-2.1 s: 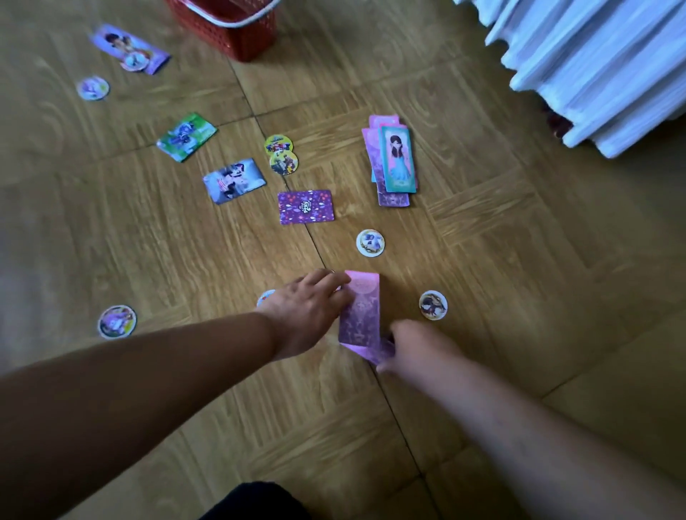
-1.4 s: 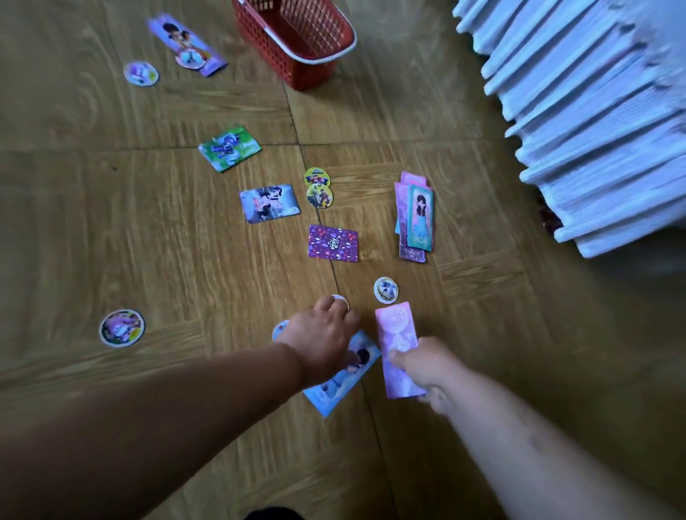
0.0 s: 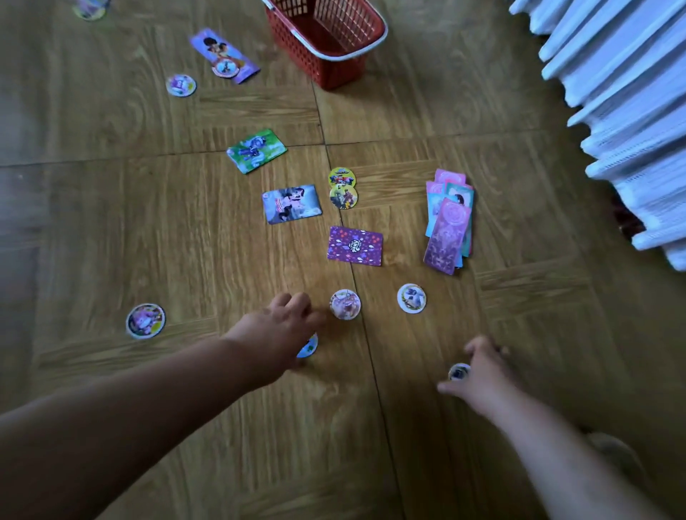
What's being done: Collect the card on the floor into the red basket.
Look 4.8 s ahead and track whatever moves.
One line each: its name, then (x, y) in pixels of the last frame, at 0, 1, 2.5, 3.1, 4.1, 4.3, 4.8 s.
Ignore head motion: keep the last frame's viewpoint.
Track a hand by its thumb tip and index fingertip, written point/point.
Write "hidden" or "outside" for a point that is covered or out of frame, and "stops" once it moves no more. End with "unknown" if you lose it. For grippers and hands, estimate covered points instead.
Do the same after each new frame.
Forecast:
green pony card: (256, 151) (256, 151) (256, 151) (256, 151) (256, 151) (251, 152) (333, 207)
white disc with dark figure: (460, 373) (401, 272) hidden hidden hidden hidden hidden
white disc with pale figure: (412, 298) (400, 274) (246, 311) hidden hidden hidden hidden
purple picture disc: (146, 321) (146, 321) (188, 325) hidden hidden hidden hidden
pair of yellow discs: (343, 188) (343, 188) (264, 309) hidden hidden hidden hidden
left hand: (308, 360)/(327, 311) (336, 302)/(336, 286) (209, 317)/(201, 305) (225, 110)/(229, 124) (206, 178)/(208, 175) (210, 186)/(210, 182) (247, 194)/(249, 189)
right hand: (437, 387)/(460, 357) (384, 279)/(401, 265) (241, 319)/(248, 306) (197, 115)/(226, 119) (285, 199)/(240, 130) (276, 184)/(248, 130) (333, 226)/(337, 199)

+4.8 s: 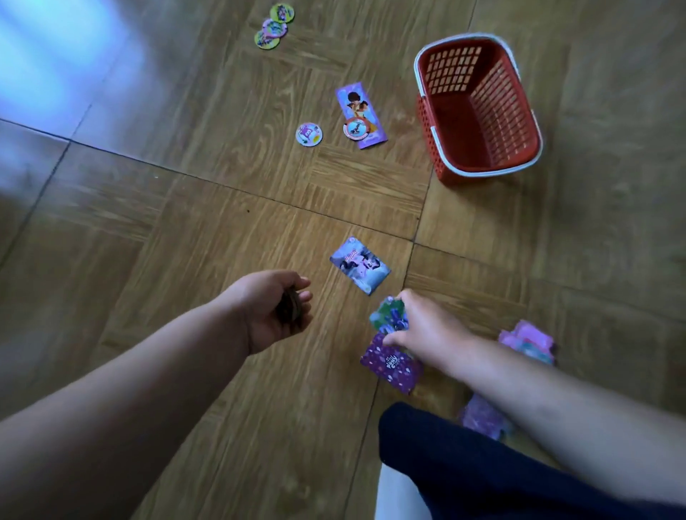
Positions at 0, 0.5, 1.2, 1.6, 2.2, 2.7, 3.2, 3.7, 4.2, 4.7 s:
green pony card: (390, 315) (377, 304) (372, 232) (397, 141) (402, 114) (387, 128) (345, 113) (346, 116) (343, 108) (358, 113)
light blue pony card: (360, 265) (360, 265) (359, 216) (376, 125) (387, 113) (387, 124) (353, 110) (355, 114) (352, 107) (362, 112)
purple patterned card: (391, 362) (377, 325) (379, 265) (404, 182) hidden hidden hidden hidden hidden hidden
long purple card with girl in orange: (361, 115) (361, 115) (361, 115) (361, 115) (361, 115) (361, 115) (361, 115) (350, 105) (346, 100) (358, 106)
left hand: (309, 287)/(312, 286) (298, 290)/(299, 289) (325, 220)/(323, 220) (353, 87)/(348, 79) (357, 102)/(367, 92) (356, 131)/(363, 124) (275, 3)/(285, 11) (283, 18)/(285, 13) (342, 2)/outside (385, 24)/outside
right hand: (380, 337)/(398, 308) (368, 321)/(381, 295) (360, 233)/(379, 214) (378, 134)/(394, 131) (394, 113)/(417, 112) (386, 122)/(395, 126) (334, 122)/(369, 102) (335, 124)/(369, 112) (341, 115)/(365, 99) (357, 115)/(379, 107)

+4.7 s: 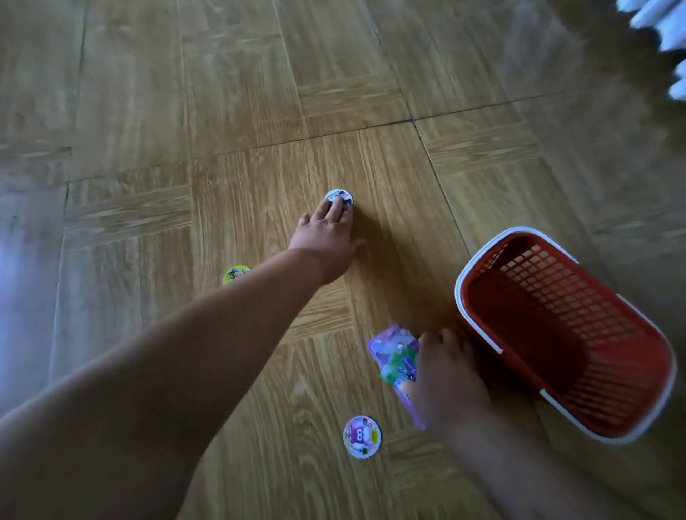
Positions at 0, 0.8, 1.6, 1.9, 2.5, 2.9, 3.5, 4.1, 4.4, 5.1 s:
green pony card: (400, 367) (417, 413) (512, 333) (525, 333) (521, 347) stops
light blue pony card: (393, 347) (415, 393) (502, 291) (511, 307) hidden hidden hidden hidden hidden hidden
long purple card with girl in orange: (390, 352) (391, 384) (493, 267) (499, 293) (488, 317) stops
white disc with purple pony: (339, 199) (312, 317) (316, 313) (331, 320) (230, 312) (248, 326) (252, 300) (272, 357) (279, 371) (275, 388)
bunch of yellow and pink discs: (237, 276) (237, 276) (237, 276) (237, 276) (237, 276) (237, 276) (262, 334) (273, 360) (280, 375) (275, 391)
left hand: (361, 236)/(346, 201) (378, 452)/(386, 411) (317, 327)/(304, 294) (330, 325)/(318, 302) (243, 325)/(214, 297) (258, 337)/(235, 318) (262, 310)/(238, 280) (273, 377)/(265, 327) (283, 382)/(272, 347) (277, 410)/(266, 354)
right hand: (400, 370)/(416, 340) (410, 430)/(442, 391) (493, 342)/(523, 339) (534, 336)/(536, 327) (425, 346)/(412, 338) (397, 404)/(385, 402) (397, 413)/(383, 412) (400, 431)/(388, 431) (399, 439)/(391, 439) (408, 456)/(399, 455)

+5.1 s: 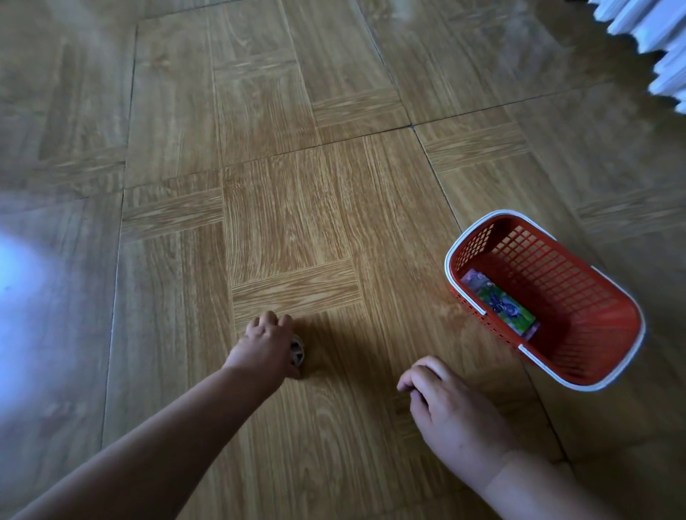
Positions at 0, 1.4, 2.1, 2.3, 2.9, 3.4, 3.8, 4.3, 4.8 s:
red plastic basket: (544, 299) (544, 299) (540, 302) (531, 304) (527, 300) (524, 303) (523, 303) (519, 297) (519, 297)
green pony card: (507, 308) (507, 308) (507, 308) (507, 308) (507, 308) (490, 310) (479, 307) (657, 315) outside
light blue pony card: hidden hidden hidden hidden hidden hidden hidden (646, 266) outside
long purple card with girl in orange: (476, 282) (476, 282) (476, 282) (476, 282) (476, 282) (466, 290) (461, 293) (667, 252) outside
white disc with magenta figure: hidden hidden (533, 328) (531, 324) (554, 320) (548, 330) (544, 337) (538, 347) (538, 347)
bunch of yellow and pink discs: (295, 356) (531, 331) hidden hidden hidden hidden hidden hidden hidden
left hand: (297, 370)/(287, 324) (487, 314)/(506, 334) (480, 285)/(469, 243) (474, 294)/(454, 251) (473, 289)/(451, 251) (471, 292)/(445, 252) (467, 296)/(445, 254) (539, 331)/(525, 285) outside
right hand: (409, 400)/(400, 395) (484, 348)/(495, 308) (555, 320)/(551, 314) (543, 324)/(538, 317) (560, 319)/(557, 309) (494, 314)/(510, 283) (478, 315)/(488, 291) (640, 303)/(644, 303) outside

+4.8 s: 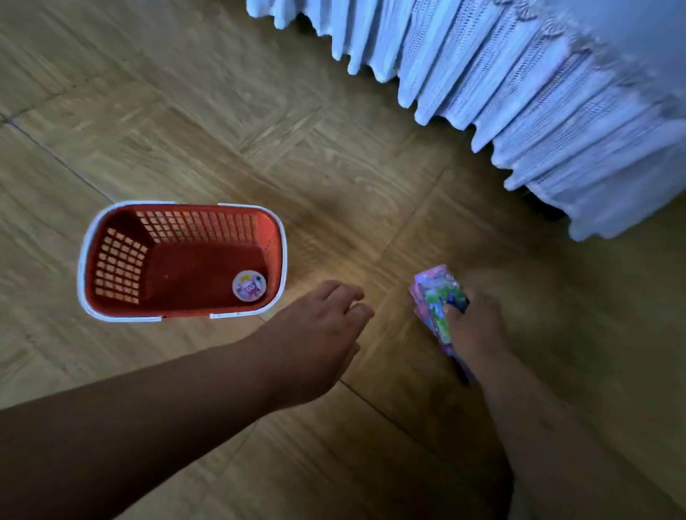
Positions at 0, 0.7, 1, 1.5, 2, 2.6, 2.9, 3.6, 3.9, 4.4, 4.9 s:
red plastic basket: (183, 261) (183, 261) (183, 261) (183, 261) (183, 261) (183, 261) (183, 261) (183, 261) (183, 261) (208, 261) (209, 263)
stack of long picture cards: (437, 316) (398, 311) (383, 313) (394, 309) (386, 301) (375, 316) (370, 318) (211, 240) (93, 231) (127, 248) (125, 259)
green pony card: (446, 308) (414, 330) (388, 327) (395, 315) (390, 307) hidden hidden hidden hidden (157, 250) (165, 261)
long purple card with girl in orange: (432, 274) hidden hidden hidden hidden hidden hidden hidden hidden (119, 247) (131, 260)
left hand: (350, 354)/(353, 324) (355, 336)/(349, 289) (337, 335)/(319, 292) (327, 332)/(315, 305) (344, 331)/(327, 289) (356, 337)/(356, 289) (362, 343)/(341, 290) (245, 192)/(234, 223) (166, 193)/(154, 218) (110, 277)/(103, 282) (106, 289)/(123, 295)
right hand: (447, 308)/(455, 302) (407, 330)/(423, 314) (383, 335)/(394, 316) (387, 337)/(416, 302) (370, 324)/(386, 300) (349, 333)/(355, 313) (341, 330)/(352, 312) (254, 251)/(269, 223) (205, 245)/(174, 204) (213, 238)/(190, 217) (220, 260)/(199, 227)

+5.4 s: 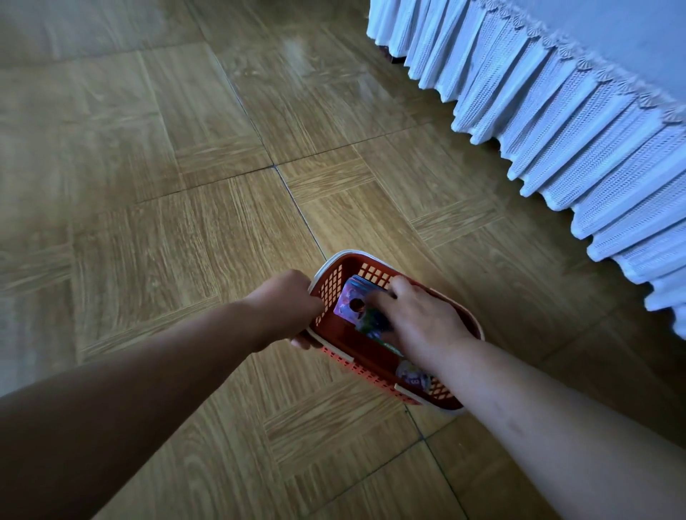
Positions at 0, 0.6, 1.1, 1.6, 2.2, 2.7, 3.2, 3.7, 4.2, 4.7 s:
red plastic basket: (390, 330) (427, 333) (423, 340) (435, 352) (429, 342) (432, 337) (438, 340) (434, 323) (433, 298) (439, 309)
stack of long picture cards: (362, 306) (410, 319) (433, 340) (461, 343) (461, 343) (461, 343) (461, 343) (461, 343) (461, 343) (461, 269)
green pony card: (374, 323) (407, 328) (440, 333) (418, 368) (418, 368) (418, 368) hidden hidden hidden hidden
purple patterned card: hidden hidden hidden hidden (436, 335) (447, 306) (389, 345) (399, 333) stops
long purple card with girl in orange: (355, 303) (387, 303) (393, 312) (417, 308) (417, 308) (417, 308) (417, 308) (417, 308) (417, 308) (426, 294)
left hand: (315, 306)/(321, 316) (338, 309)/(349, 322) (337, 314)/(343, 325) (348, 320)/(353, 332) (350, 313)/(351, 323) (353, 308)/(352, 317) (351, 309)/(358, 321) (350, 304)/(354, 315) (365, 303)/(374, 311) (376, 322)/(386, 327)
right hand: (379, 329)/(366, 293) (433, 321)/(413, 294) (431, 300)/(431, 283) (395, 335)/(378, 322) (461, 333)/(473, 304) (475, 297)/(476, 300) (423, 321)/(423, 313) (516, 289)/(538, 263) (477, 300)/(488, 281) (436, 302)/(438, 306)

